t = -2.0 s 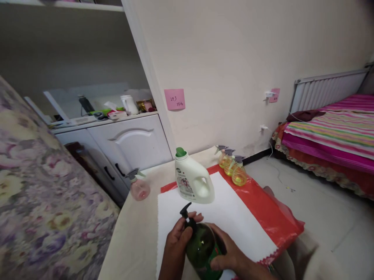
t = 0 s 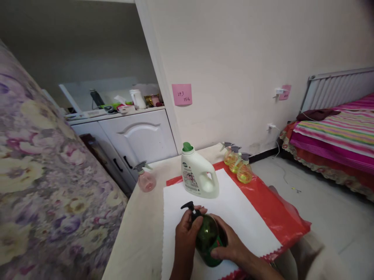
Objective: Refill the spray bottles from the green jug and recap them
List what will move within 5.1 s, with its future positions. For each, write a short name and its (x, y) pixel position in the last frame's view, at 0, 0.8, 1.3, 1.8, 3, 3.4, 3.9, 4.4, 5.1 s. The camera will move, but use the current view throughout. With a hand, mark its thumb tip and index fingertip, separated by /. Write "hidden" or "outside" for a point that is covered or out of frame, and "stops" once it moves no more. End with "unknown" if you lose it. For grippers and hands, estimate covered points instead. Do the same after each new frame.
dark green pump bottle: (209, 238) (213, 238) (214, 226) (214, 227) (226, 217) (257, 193) (259, 182) stops
left hand: (202, 216)/(199, 207) (205, 222)/(207, 209) (212, 222)/(209, 209) (193, 221)/(195, 215) (197, 229)/(198, 224) (195, 228)/(196, 223) (194, 228)/(195, 222) stops
right hand: (216, 260)/(206, 216) (225, 262)/(208, 216) (216, 247)/(216, 208) (218, 248)/(217, 208) (225, 233)/(230, 202) (258, 203)/(257, 183) (261, 191)/(257, 172) (259, 192)/(257, 173) (258, 193)/(258, 173)

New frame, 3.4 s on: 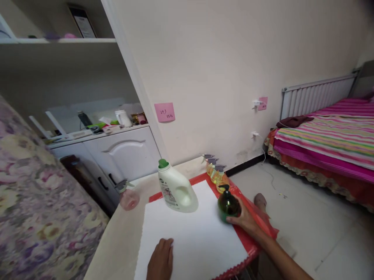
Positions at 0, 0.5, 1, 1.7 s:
dark green pump bottle: (228, 207) (233, 195) stops
right hand: (227, 218)/(230, 196) (233, 204)/(232, 185) stops

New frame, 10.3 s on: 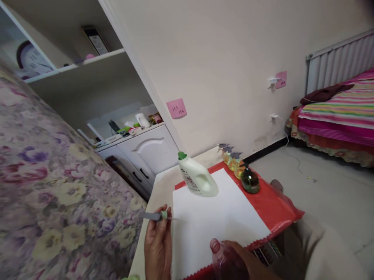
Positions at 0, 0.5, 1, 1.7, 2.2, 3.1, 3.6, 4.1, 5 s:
pink translucent spray bottle: (227, 262) (220, 243) (215, 228) (210, 217) (205, 217) (207, 218) (211, 220) (208, 218) (196, 222)
grey and green trigger spray head: (156, 216) (184, 206) (182, 214) (183, 215) (182, 214) (177, 219) stops
pale green detergent jug: (197, 177) (197, 177) (197, 177) (197, 177) (197, 177) (197, 177) (194, 177) (203, 174) (238, 207)
left hand: (165, 218)/(160, 210) (181, 213)/(185, 209) (182, 215)/(183, 214) (185, 222)/(185, 210) (180, 229)/(186, 211) (210, 229)/(201, 205) (215, 233)/(204, 208) (212, 231)/(201, 205) (200, 211)/(200, 201)

